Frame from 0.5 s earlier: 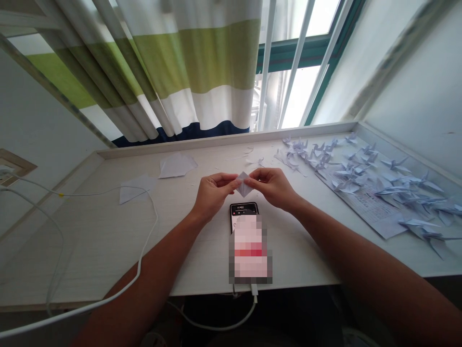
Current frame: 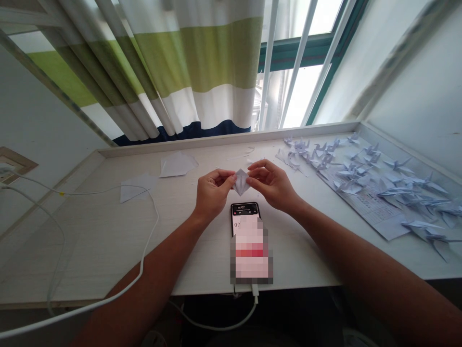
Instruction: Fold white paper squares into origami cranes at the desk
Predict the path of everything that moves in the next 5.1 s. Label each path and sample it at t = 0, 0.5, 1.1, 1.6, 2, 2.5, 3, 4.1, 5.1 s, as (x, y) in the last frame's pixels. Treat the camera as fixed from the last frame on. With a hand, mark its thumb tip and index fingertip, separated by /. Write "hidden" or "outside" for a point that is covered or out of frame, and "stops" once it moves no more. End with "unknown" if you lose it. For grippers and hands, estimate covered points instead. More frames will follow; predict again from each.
partly folded white origami paper: (241, 183) (239, 183) (241, 182) (241, 182) (246, 176) (248, 180) (250, 188) (249, 181) (248, 177)
left hand: (241, 175)/(238, 174) (240, 173)/(236, 175) (242, 172)/(240, 176) (244, 175)/(244, 182) (250, 186)/(248, 171) (248, 180)/(248, 177) (248, 177)/(253, 182) (246, 179)/(246, 177) (248, 177)/(246, 182)
right hand: (244, 181)/(247, 173) (243, 181)/(243, 176) (243, 177)/(245, 174) (243, 177)/(246, 173) (249, 172)/(253, 167) (246, 177)/(244, 171) (251, 180)/(248, 181) (248, 175)/(246, 169) (255, 172)/(244, 169)

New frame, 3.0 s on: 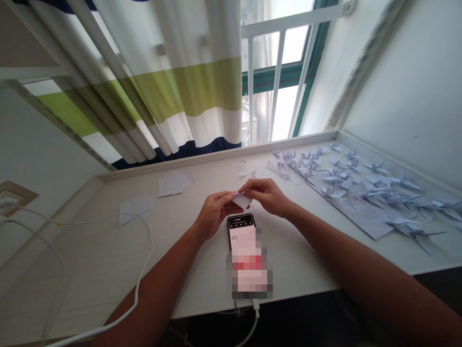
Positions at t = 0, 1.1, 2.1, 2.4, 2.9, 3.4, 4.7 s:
partly folded white origami paper: (242, 200) (240, 194) (239, 191) (234, 186) (236, 193) stops
left hand: (239, 191)/(244, 194) (238, 192)/(238, 190) stops
right hand: (242, 193)/(240, 194) (239, 189)/(237, 184) (245, 185)/(236, 183) (242, 197)/(232, 195) (238, 201)/(238, 203) (241, 199)/(233, 197) (237, 194)/(238, 196)

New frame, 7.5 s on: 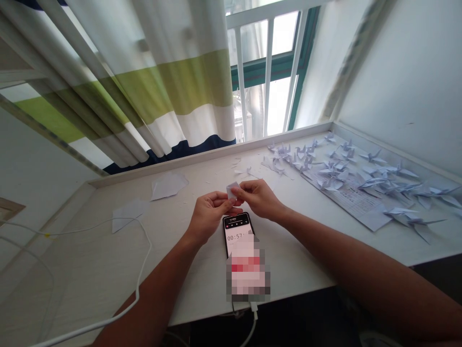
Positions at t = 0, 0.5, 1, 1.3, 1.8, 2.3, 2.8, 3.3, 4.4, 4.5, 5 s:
partly folded white origami paper: (232, 192) (231, 199) (231, 190) (232, 189) (231, 191) (227, 188) (229, 190) (228, 197) stops
left hand: (241, 198)/(235, 198) (238, 200)/(236, 204) (237, 196)/(237, 194) (239, 198)/(239, 192) (238, 198)/(233, 195) (232, 191)/(233, 194) (234, 193)/(227, 185) (230, 191)/(228, 193) stops
right hand: (229, 188)/(237, 201) (229, 200)/(230, 197) (233, 190)/(229, 185) (234, 185)/(233, 183) (233, 188)/(231, 187) (230, 191)/(230, 190) (230, 197)/(232, 194) (228, 195)/(234, 195) (229, 194)/(226, 194) (229, 194)/(226, 193) (229, 196)/(230, 191)

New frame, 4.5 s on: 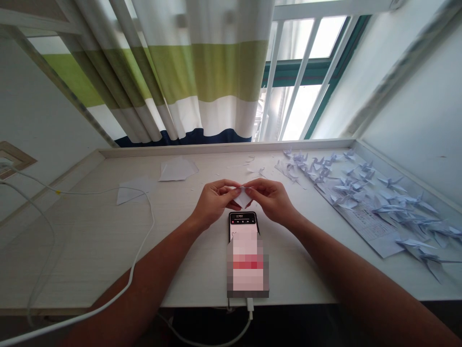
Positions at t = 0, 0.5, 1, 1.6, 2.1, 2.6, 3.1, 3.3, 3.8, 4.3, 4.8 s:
partly folded white origami paper: (243, 198) (245, 196) (244, 194) (241, 197) (246, 196) (237, 189) (240, 189) (242, 191) (245, 194) (242, 194) (241, 192)
left hand: (245, 188)/(244, 187) (245, 189)/(244, 187) (246, 189)/(244, 186) (242, 185)/(242, 189) (250, 195)/(246, 189) (236, 188)/(239, 182) (240, 192)/(244, 182) (243, 195)/(246, 185) (245, 197)/(246, 186) (244, 189)/(243, 192) (241, 190)/(240, 192)
right hand: (244, 190)/(241, 189) (245, 192)/(245, 187) (246, 189)/(244, 191) (243, 192)/(243, 192) (248, 183)/(249, 190) (244, 199)/(234, 198) (244, 196)/(243, 199) (245, 195)/(247, 197) (249, 186)/(251, 189) (243, 188)/(244, 193) (243, 189)/(242, 189)

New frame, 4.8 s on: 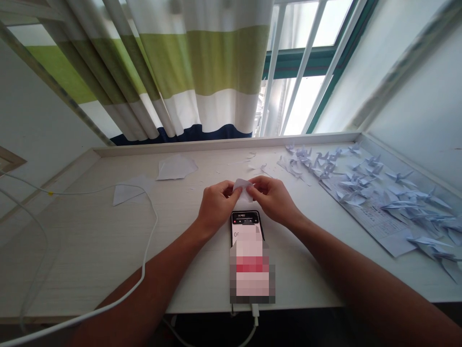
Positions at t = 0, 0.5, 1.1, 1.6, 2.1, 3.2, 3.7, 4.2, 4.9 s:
partly folded white origami paper: (243, 190) (232, 186) (232, 191) stops
left hand: (243, 188)/(242, 190) (228, 186)/(228, 186) (227, 188)/(233, 191) (232, 191)/(231, 192) (230, 192)/(228, 193) (234, 206)/(233, 196) stops
right hand: (245, 187)/(244, 186) (233, 203)/(229, 197) (238, 196)/(236, 200) (243, 193)/(239, 197) (243, 195)/(239, 197) unknown

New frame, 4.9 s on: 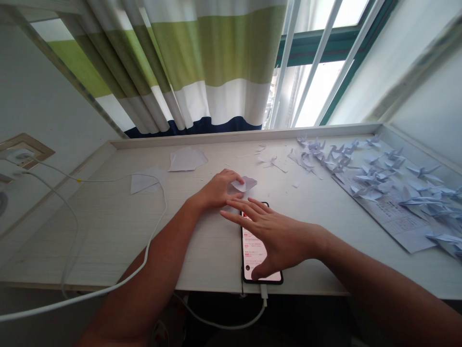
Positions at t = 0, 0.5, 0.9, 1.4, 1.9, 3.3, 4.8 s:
left hand: (242, 195)/(244, 187) (243, 193)/(245, 185) (245, 192)/(247, 186) (246, 192)/(246, 186) (247, 190)/(247, 191) (243, 188)/(246, 185) (239, 181)/(238, 181)
right hand: (253, 276)/(221, 210) (262, 241)/(236, 191) (256, 200)/(241, 185) (261, 190)/(250, 190) (259, 192)/(249, 191) (252, 190)/(241, 184) (255, 183)/(252, 183)

